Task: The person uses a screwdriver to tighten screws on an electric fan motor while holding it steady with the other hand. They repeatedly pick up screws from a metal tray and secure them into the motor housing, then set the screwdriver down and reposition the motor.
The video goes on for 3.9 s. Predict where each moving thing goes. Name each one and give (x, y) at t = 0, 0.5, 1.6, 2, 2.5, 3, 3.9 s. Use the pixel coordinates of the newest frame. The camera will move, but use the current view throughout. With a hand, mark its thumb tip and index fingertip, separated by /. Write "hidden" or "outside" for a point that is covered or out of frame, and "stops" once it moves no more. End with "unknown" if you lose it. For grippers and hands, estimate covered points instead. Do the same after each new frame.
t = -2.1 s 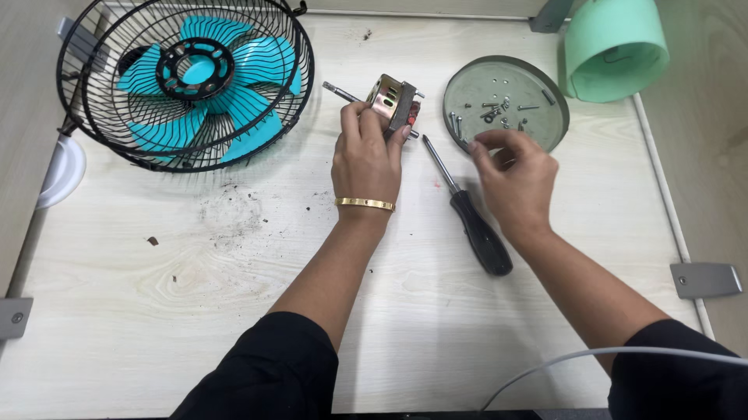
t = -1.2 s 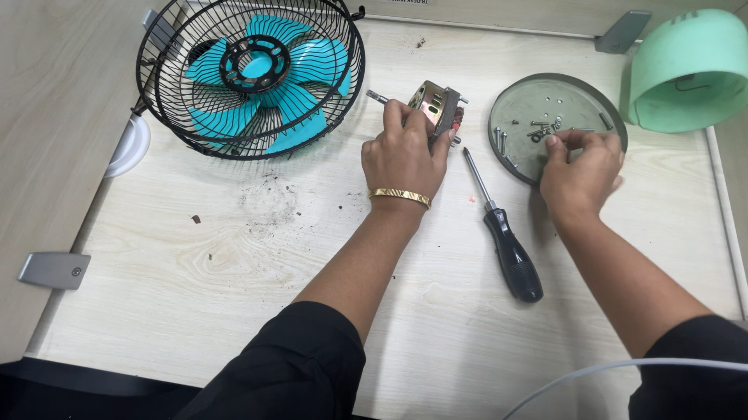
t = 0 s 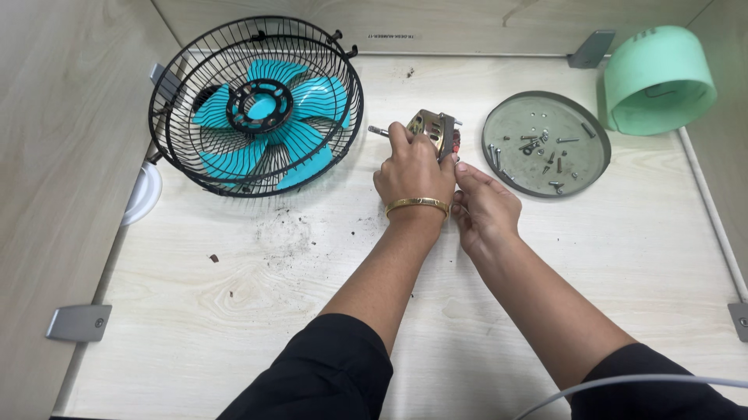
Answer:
right hand: (459, 165)/(455, 167) (466, 151)/(457, 161) (463, 161)/(451, 171) (469, 166)/(460, 169) (464, 165)/(453, 171) (463, 163)/(449, 179) (471, 155)/(440, 182)

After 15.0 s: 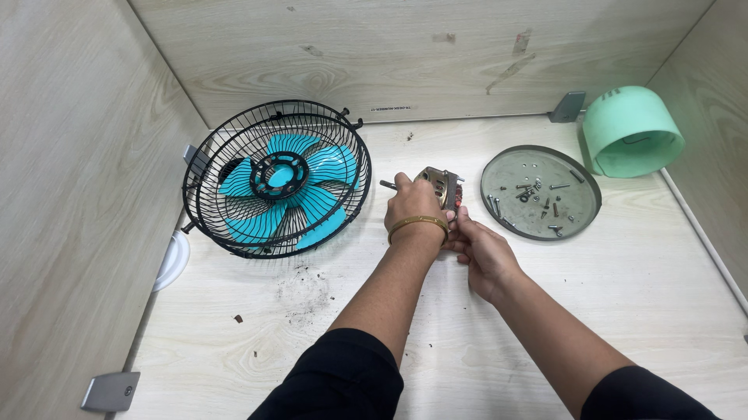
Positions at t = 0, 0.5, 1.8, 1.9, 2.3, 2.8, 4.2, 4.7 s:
metal electric fan motor: (439, 189) (439, 189) (440, 188) (440, 188) (437, 187) (435, 184) (425, 222) (419, 228)
black-handled screwdriver: hidden hidden hidden hidden hidden hidden (506, 269) (522, 280)
left hand: (455, 222)/(429, 206) (454, 221)/(431, 207) (454, 220)/(431, 206) (454, 220)/(429, 206) (448, 218)/(430, 209) (413, 187)/(417, 182) (440, 226)/(417, 188) (432, 233)/(413, 185)
right hand: (462, 210)/(447, 231) (469, 207)/(451, 231) (462, 205)/(449, 230) (460, 209)/(448, 227) (456, 209)/(451, 224) (430, 203)/(465, 185) (492, 283)/(504, 254) (507, 253)/(507, 240)

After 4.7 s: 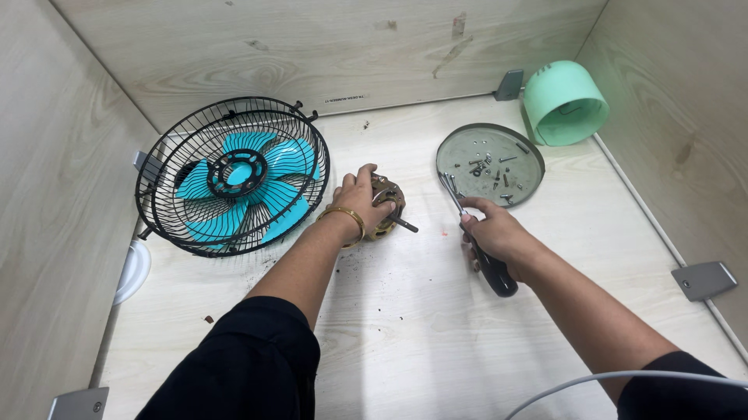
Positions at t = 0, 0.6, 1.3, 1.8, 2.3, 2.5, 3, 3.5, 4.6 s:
metal electric fan motor: (382, 208) (371, 222) stops
black-handled screwdriver: (478, 241) (434, 255) (436, 247) (434, 245) (439, 238) (440, 237) (438, 239) stops
left hand: (394, 210)/(372, 168) (388, 224)/(365, 183) (384, 226)/(368, 188) (382, 225)/(361, 185) (383, 225)/(361, 187) (383, 226)/(362, 188) (384, 225)/(364, 188) stops
right hand: (462, 218)/(462, 208) (416, 237)/(416, 235) (413, 245)/(420, 233) (412, 244)/(420, 230) (418, 241)/(425, 223) (423, 245)/(433, 222) (421, 226)/(426, 243) (410, 231)/(429, 242) (416, 249)/(431, 254)

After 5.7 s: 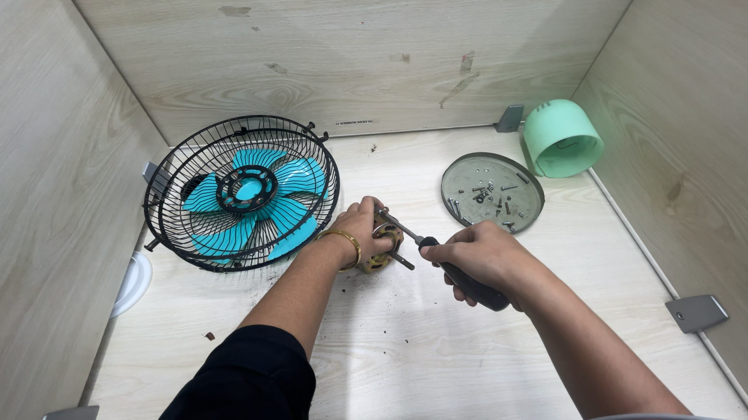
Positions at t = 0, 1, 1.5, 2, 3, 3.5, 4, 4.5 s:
black-handled screwdriver: (444, 259) (444, 269) (445, 271) (444, 261) (447, 267) (440, 270) stops
right hand: (428, 253)/(443, 270) (427, 253)/(430, 277) (432, 264)/(436, 278) (430, 258)/(445, 281) (429, 261)/(436, 284) (423, 257)/(438, 286) (421, 246)/(430, 276) (415, 262)/(414, 287)

